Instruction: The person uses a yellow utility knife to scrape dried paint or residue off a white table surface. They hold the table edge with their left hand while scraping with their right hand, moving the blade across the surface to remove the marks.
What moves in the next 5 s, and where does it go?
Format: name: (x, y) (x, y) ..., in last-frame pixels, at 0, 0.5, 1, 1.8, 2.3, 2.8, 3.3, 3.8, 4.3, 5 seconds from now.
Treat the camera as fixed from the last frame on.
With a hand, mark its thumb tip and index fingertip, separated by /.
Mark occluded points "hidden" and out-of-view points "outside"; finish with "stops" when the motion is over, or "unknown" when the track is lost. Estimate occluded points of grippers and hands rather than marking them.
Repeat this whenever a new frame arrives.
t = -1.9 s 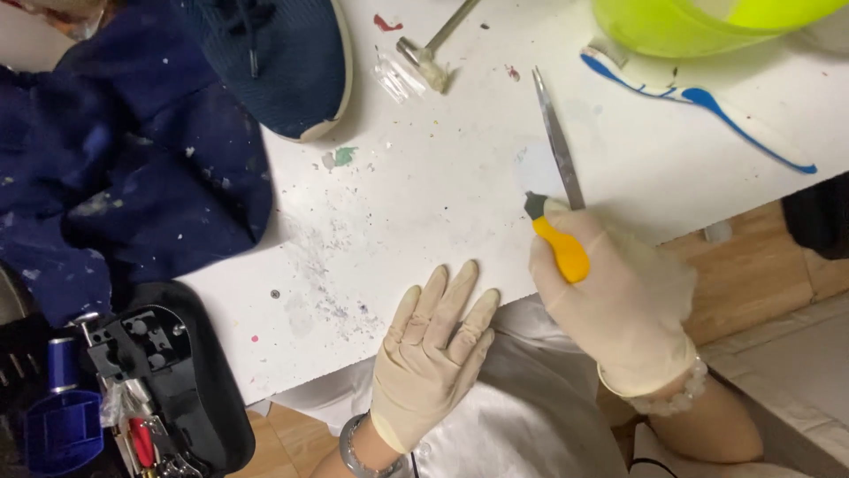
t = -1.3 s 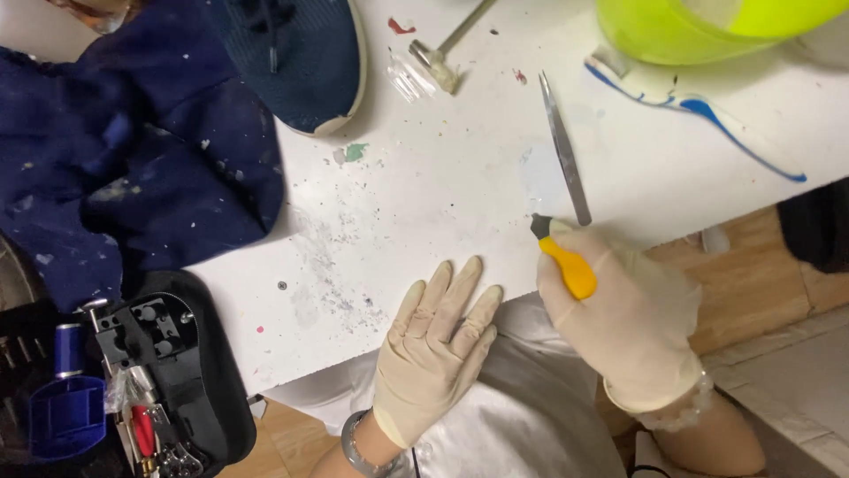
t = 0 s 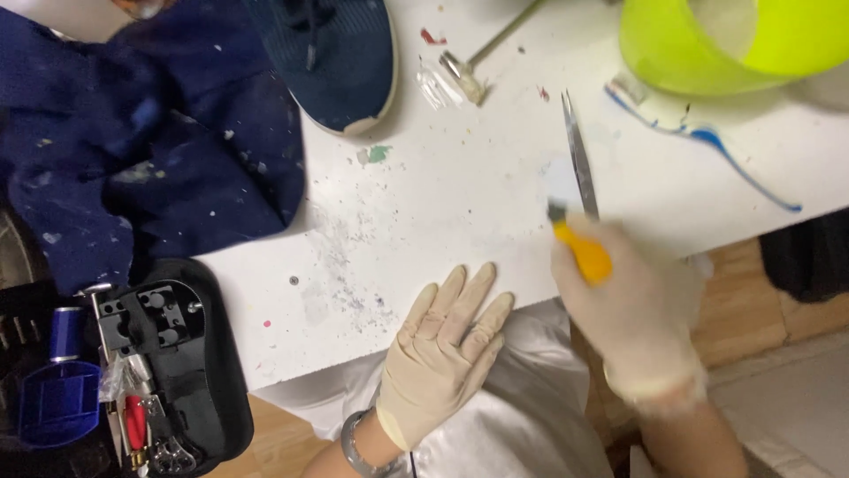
yellow-handled scraper knife: (581, 244) (569, 206) (580, 225) (570, 229) (575, 220) (568, 202) (571, 208) (566, 211) (601, 236) (588, 243)
right hand: (556, 238)/(564, 216) (552, 213)/(562, 191) (560, 221)/(566, 201) (555, 236)/(561, 217) (557, 219)/(566, 203) (556, 206)/(556, 192) (556, 206)/(559, 191) (556, 205)/(557, 193) (582, 237)/(589, 213) (575, 243)/(576, 224)

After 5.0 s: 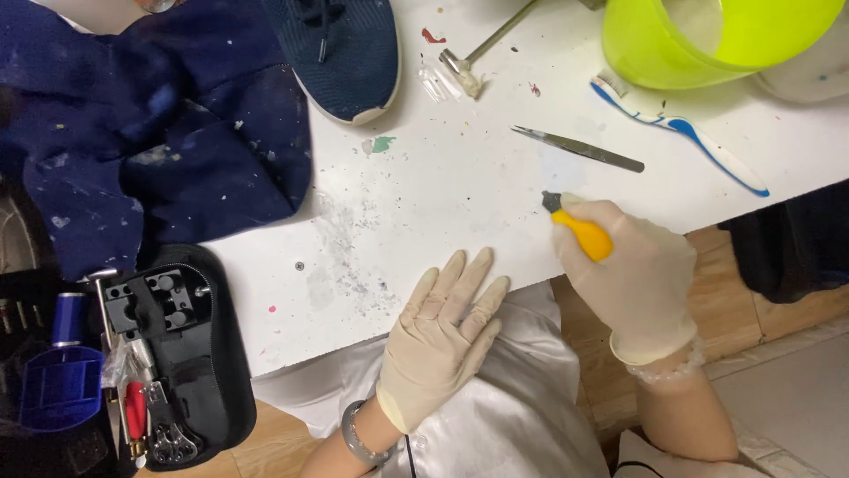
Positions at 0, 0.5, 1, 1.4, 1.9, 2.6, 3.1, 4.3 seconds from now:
yellow-handled scraper knife: (580, 228) (597, 259) (582, 219) (579, 205) (575, 181) (613, 209) (598, 246) (586, 205)
metal tweezers: (581, 149) (581, 149) (581, 149) (581, 149) (581, 144) (610, 110) stops
right hand: (568, 228)/(568, 213) (576, 251)/(583, 233) (569, 219)/(573, 203) (567, 206)/(571, 189) (567, 183)/(569, 169) (592, 207)/(593, 184) (586, 243)/(583, 227) (577, 205)/(578, 192)

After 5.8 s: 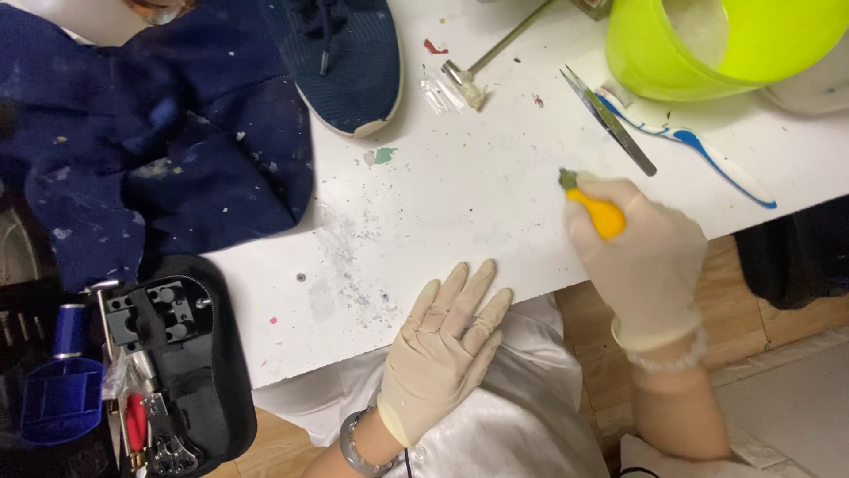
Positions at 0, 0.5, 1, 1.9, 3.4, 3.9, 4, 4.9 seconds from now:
yellow-handled scraper knife: (594, 207) (595, 189) (609, 195) (605, 205) (622, 206) (604, 171) (607, 160) (635, 153)
right hand: (584, 206)/(585, 192) (584, 190)/(585, 178) (599, 198)/(602, 184) (595, 208)/(592, 195) (611, 201)/(610, 190) (593, 172)/(595, 153) (590, 165)/(595, 142) (621, 153)/(620, 134)

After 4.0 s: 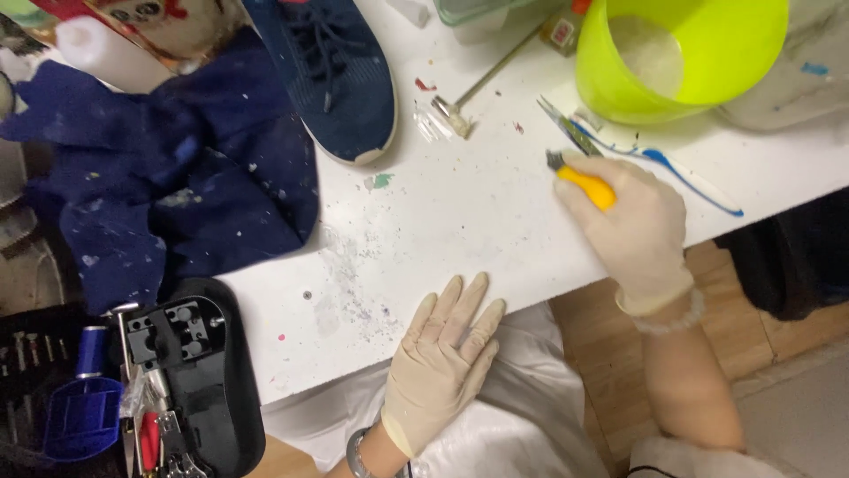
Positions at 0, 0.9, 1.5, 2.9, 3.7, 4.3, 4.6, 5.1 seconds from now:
yellow-handled scraper knife: (584, 182) (610, 175) (618, 167) (628, 164) (652, 177) (578, 181) (619, 177) (560, 188)
right hand: (569, 187)/(572, 167) (597, 175)/(595, 159) (596, 170)/(594, 153) (600, 163)/(602, 146) (631, 175)/(633, 160) (562, 187)/(562, 174) (588, 183)/(589, 171) (539, 198)/(543, 189)

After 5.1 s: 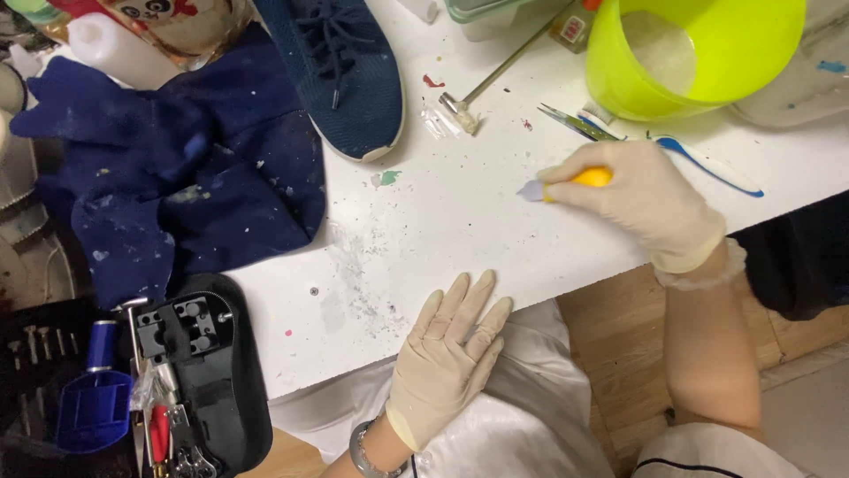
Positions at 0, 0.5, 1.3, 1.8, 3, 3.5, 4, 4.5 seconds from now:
yellow-handled scraper knife: (569, 182) (587, 186) (594, 188) (630, 183) (612, 195) (599, 207) (634, 203) (591, 219)
right hand: (548, 192)/(552, 183) (568, 194)/(565, 183) (575, 199)/(573, 189) (603, 194)/(602, 190) (574, 209)/(583, 203) (571, 220)/(576, 216) (602, 216)/(604, 214) (569, 229)/(570, 224)

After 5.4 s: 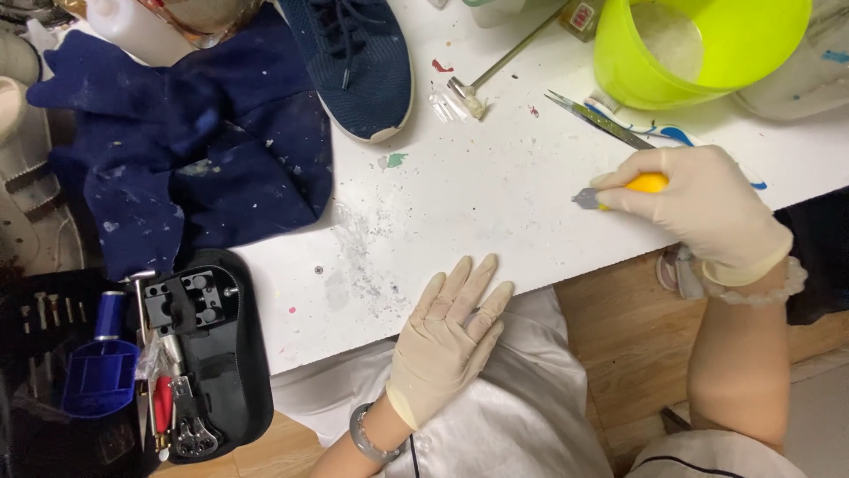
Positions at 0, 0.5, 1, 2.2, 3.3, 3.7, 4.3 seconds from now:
yellow-handled scraper knife: (624, 189) (606, 194) (568, 227) (587, 200) (529, 231) (529, 228) (534, 218)
right hand: (588, 199)/(593, 196) (583, 205)/(584, 200) (547, 236)/(549, 229) (547, 215)/(550, 208) (513, 239)/(517, 232) (512, 233)/(513, 230) (517, 224)/(517, 220)

